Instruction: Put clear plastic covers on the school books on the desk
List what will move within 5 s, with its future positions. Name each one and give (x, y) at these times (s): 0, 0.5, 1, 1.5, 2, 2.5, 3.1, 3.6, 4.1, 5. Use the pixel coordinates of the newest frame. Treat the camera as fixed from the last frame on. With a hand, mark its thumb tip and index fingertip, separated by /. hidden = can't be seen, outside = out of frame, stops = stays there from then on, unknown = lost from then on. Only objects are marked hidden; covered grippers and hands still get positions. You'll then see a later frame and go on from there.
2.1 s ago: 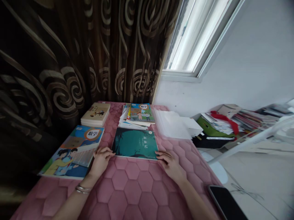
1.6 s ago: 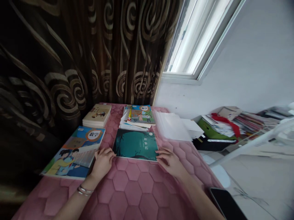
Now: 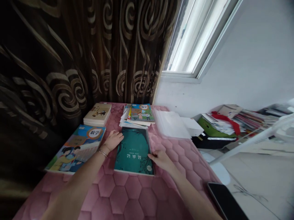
dark green book: (135, 150) (134, 150) (134, 150) (134, 150) (134, 150) (134, 149) (134, 150) (134, 150) (135, 150) (137, 157)
left hand: (119, 139)/(123, 139) (112, 156)/(123, 156) (126, 173)/(126, 171) (124, 172)/(126, 172) (117, 170)/(117, 172) (127, 173)/(129, 175) (116, 169)/(116, 175) (116, 172)/(116, 175) (119, 173)/(121, 169) (110, 152)/(115, 147)
right hand: (148, 155)/(153, 160) (150, 154)/(152, 157) (133, 176)/(133, 174) (143, 172)/(143, 172) (154, 174)/(152, 174) (132, 174)/(131, 173) (152, 173)/(147, 173) (152, 176)/(147, 174) (141, 138)/(141, 134) (156, 145)/(160, 148)

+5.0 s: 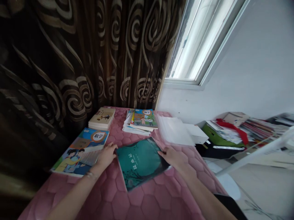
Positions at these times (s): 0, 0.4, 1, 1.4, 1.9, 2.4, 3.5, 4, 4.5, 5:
dark green book: (140, 161) (144, 155) (141, 147) (140, 147) (141, 146) (140, 147) (141, 146) (140, 147) stops
left hand: (113, 155)/(118, 150) (122, 142)/(124, 142) (119, 141)/(119, 138) (120, 148)/(122, 146) (136, 161)/(138, 160) (119, 158)/(122, 159) (134, 159)/(135, 162) (118, 157)/(123, 153) (125, 161)/(130, 158) (127, 165)/(128, 157)
right hand: (159, 151)/(163, 154) (166, 158)/(169, 165) (159, 149)/(162, 155) (162, 152)/(162, 154) (141, 160)/(141, 161) (161, 163)/(160, 164) (144, 160)/(143, 161) (164, 164)/(158, 162) (155, 147)/(150, 144) (149, 138)/(150, 137)

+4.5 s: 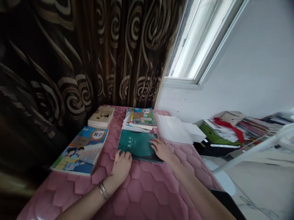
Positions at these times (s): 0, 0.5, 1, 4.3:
dark green book: (140, 145) (140, 147) (137, 158) (138, 154)
left hand: (125, 159)/(130, 156) (126, 163)/(127, 155) (123, 147)/(124, 141) (125, 145)/(124, 138)
right hand: (154, 145)/(150, 142) (148, 136)/(149, 135) (151, 162)/(157, 170) (150, 145)/(150, 149)

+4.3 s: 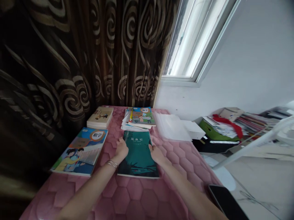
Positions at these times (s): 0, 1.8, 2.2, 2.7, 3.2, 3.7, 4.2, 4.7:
dark green book: (137, 153) (103, 152) (85, 150) stops
left hand: (125, 145)/(124, 138) (87, 144)/(89, 146) (69, 146)/(72, 145) (71, 146)/(73, 147) (73, 146)/(77, 146) (58, 167)/(62, 157) (56, 173)/(61, 159) (53, 174)/(61, 158)
right hand: (149, 144)/(150, 148) (119, 148)/(117, 148) (99, 146)/(98, 147) (99, 148)/(100, 149) (99, 149)/(101, 148) (90, 170)/(93, 155) (86, 176)/(90, 161) (86, 178)/(90, 161)

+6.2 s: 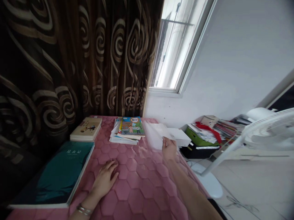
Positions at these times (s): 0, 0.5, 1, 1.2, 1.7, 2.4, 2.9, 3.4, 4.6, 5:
clear plastic book cover: (155, 137) (141, 176) (140, 174) (140, 174) (133, 175) (130, 173) (130, 178) (130, 177) (127, 179) (127, 179)
left hand: (115, 173)/(118, 165) (113, 170)/(117, 162) (114, 171)/(118, 166) (113, 166)/(117, 166) (112, 169)/(109, 173) (117, 181)/(108, 168) (94, 174)/(96, 169) (94, 179)/(98, 171) (137, 216)/(139, 185) unknown
right hand: (163, 140)/(162, 138) (128, 209)/(122, 202) unknown

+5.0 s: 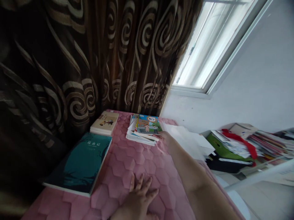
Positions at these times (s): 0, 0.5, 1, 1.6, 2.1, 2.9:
blue and green math textbook with two children in a park: (149, 125) (172, 147) (176, 189) (174, 189) (175, 192) (176, 193)
right hand: (156, 128)/(156, 129) (192, 172)/(193, 170) (196, 216)/(197, 218) (190, 183)/(189, 189) (191, 187)/(191, 196) (191, 188)/(192, 197)

